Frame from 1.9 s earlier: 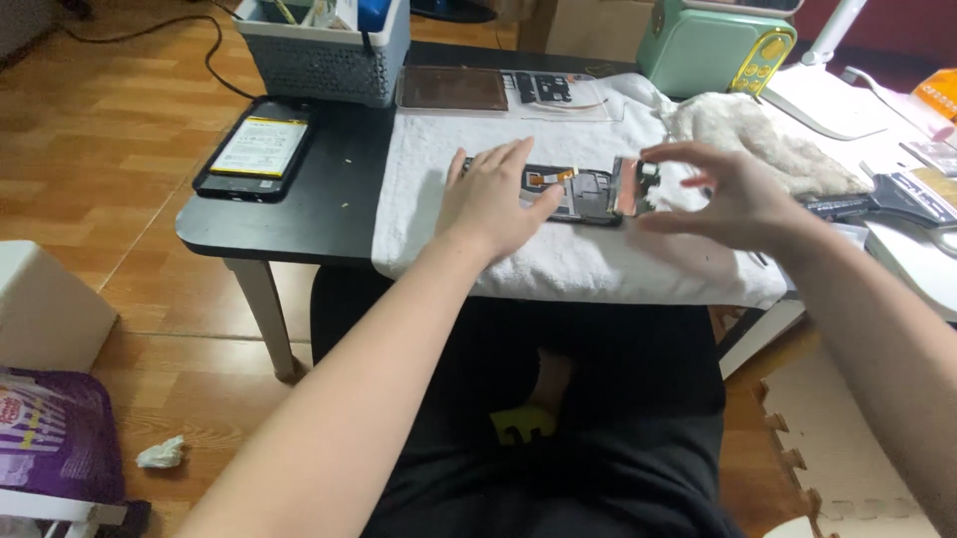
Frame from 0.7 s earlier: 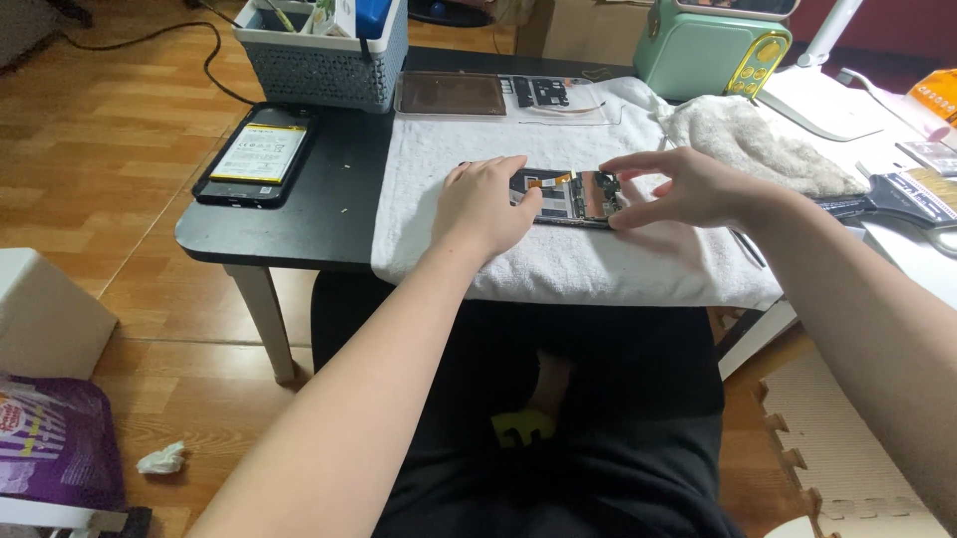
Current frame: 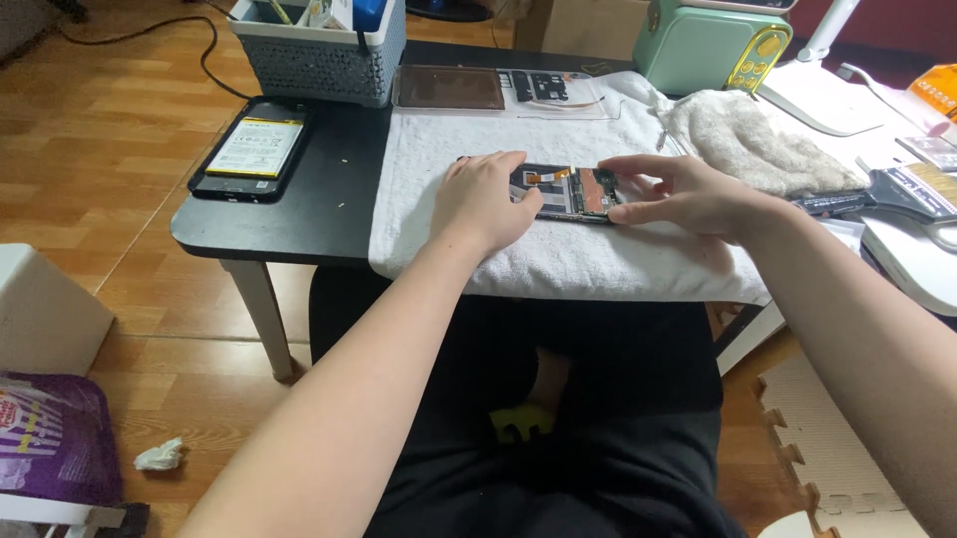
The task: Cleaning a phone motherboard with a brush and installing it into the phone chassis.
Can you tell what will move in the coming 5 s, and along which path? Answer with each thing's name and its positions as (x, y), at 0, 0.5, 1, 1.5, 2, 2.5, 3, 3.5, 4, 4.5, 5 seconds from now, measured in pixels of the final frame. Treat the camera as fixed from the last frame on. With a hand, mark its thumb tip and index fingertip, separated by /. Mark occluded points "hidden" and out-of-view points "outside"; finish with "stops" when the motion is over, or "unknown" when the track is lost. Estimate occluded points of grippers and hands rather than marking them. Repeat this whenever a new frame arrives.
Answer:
left hand: (536, 192)/(523, 158) (553, 196)/(523, 158) (558, 200)/(525, 156) (556, 199)/(526, 158) (551, 193)/(527, 158) (548, 191)/(525, 160) stops
right hand: (597, 222)/(605, 167) (593, 216)/(599, 160) (596, 220)/(598, 169) (596, 222)/(597, 176) (599, 217)/(597, 172) (603, 214)/(589, 185) (599, 216)/(587, 171) (587, 213)/(587, 187) (581, 213)/(584, 182) (582, 210)/(577, 192) (576, 213)/(587, 184)

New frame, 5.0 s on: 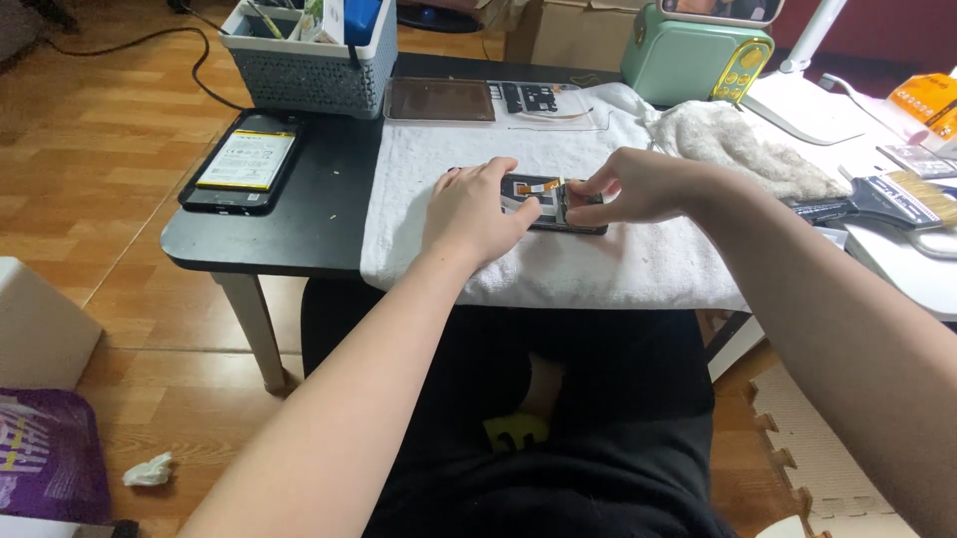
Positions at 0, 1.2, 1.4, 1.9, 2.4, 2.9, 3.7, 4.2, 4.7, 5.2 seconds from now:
right hand: (566, 222)/(577, 194) (571, 215)/(571, 189) (570, 214)/(573, 194) (569, 213)/(572, 193) (565, 213)/(575, 210) (569, 215)/(575, 222) (600, 219)/(574, 190) (582, 216)/(574, 196) (577, 220)/(575, 200) (584, 215)/(576, 205)

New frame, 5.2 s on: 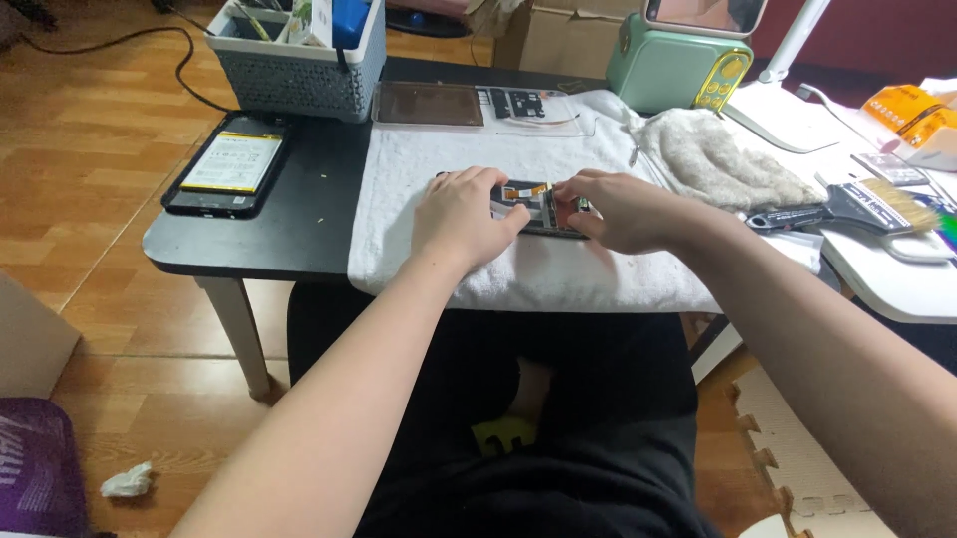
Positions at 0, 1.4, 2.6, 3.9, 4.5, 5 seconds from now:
phone motherboard with copper foil: (570, 209) (570, 208) (573, 213) (603, 203) stops
open phone chassis: (514, 205) (518, 207) (519, 211) (554, 201) (526, 209) (526, 209)
left hand: (520, 210)/(505, 183) (519, 209)/(502, 179) (508, 238)/(481, 161) (529, 172)/(499, 151) (444, 134)/(461, 143) (455, 157)/(469, 157)
right hand: (570, 219)/(562, 209) (560, 217)/(553, 206) (552, 247)/(558, 200) (590, 186)/(590, 189) (593, 162)/(578, 156) (590, 160)/(590, 153)

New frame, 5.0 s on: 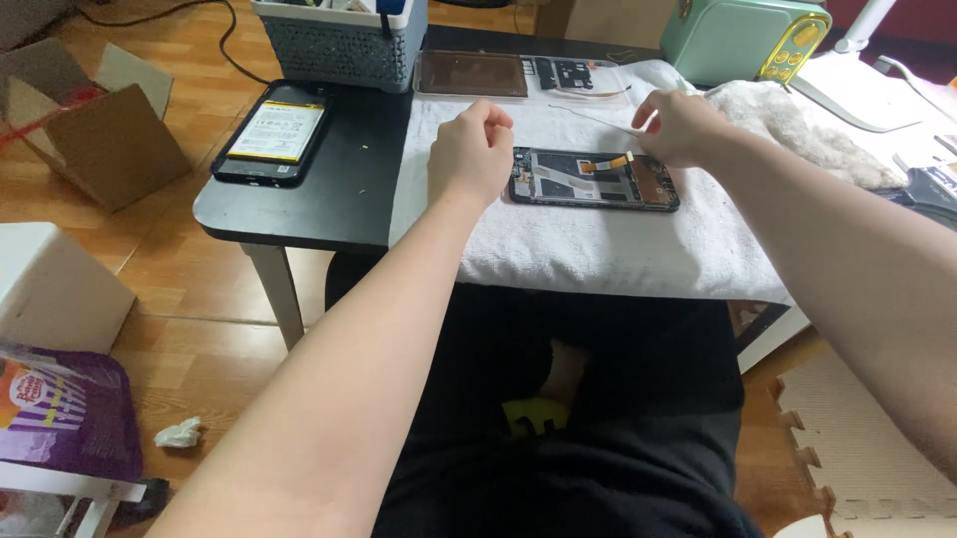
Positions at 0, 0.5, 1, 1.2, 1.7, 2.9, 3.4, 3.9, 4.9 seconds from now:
thin antenna cable: (594, 118) (603, 73) (538, 136) (540, 145) (559, 202) (537, 141) (604, 142) (614, 145) (659, 137)
left hand: (496, 131)/(511, 131) (490, 122)/(505, 121) (525, 109)/(534, 111) (521, 149)/(543, 124) (533, 135)/(539, 132) (522, 130)/(529, 120) (552, 110)/(557, 99) (566, 131)/(572, 115) (524, 169)/(535, 166)
right hand: (638, 137)/(638, 130) (639, 59)/(617, 69) (574, 158)/(539, 154) (563, 147)/(540, 154) (549, 158)/(551, 139) (625, 156)/(615, 130) (576, 124)/(556, 151) (584, 132)/(578, 150) (592, 162)/(591, 163)

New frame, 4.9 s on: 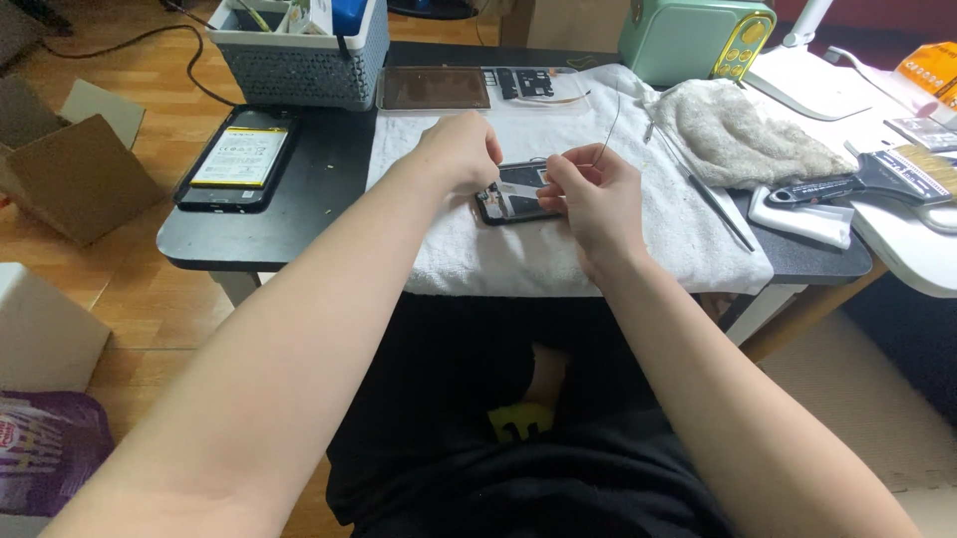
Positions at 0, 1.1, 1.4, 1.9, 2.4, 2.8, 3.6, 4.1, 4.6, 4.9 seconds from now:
phone motherboard with copper foil: hidden (530, 96) (512, 90) (510, 80) (512, 81) (515, 75) (521, 70) stops
open phone chassis: (535, 191) (529, 145) (517, 142) (514, 135) stops
thin antenna cable: (610, 134) (571, 142) stops
left hand: (490, 173)/(501, 170) (516, 168)/(513, 133) (507, 180)/(501, 117) (497, 184)/(494, 117) (506, 191)/(496, 119) (509, 193)/(495, 117) stops
right hand: (551, 163)/(551, 163) (541, 160)/(546, 162) (529, 177)/(539, 184) stops

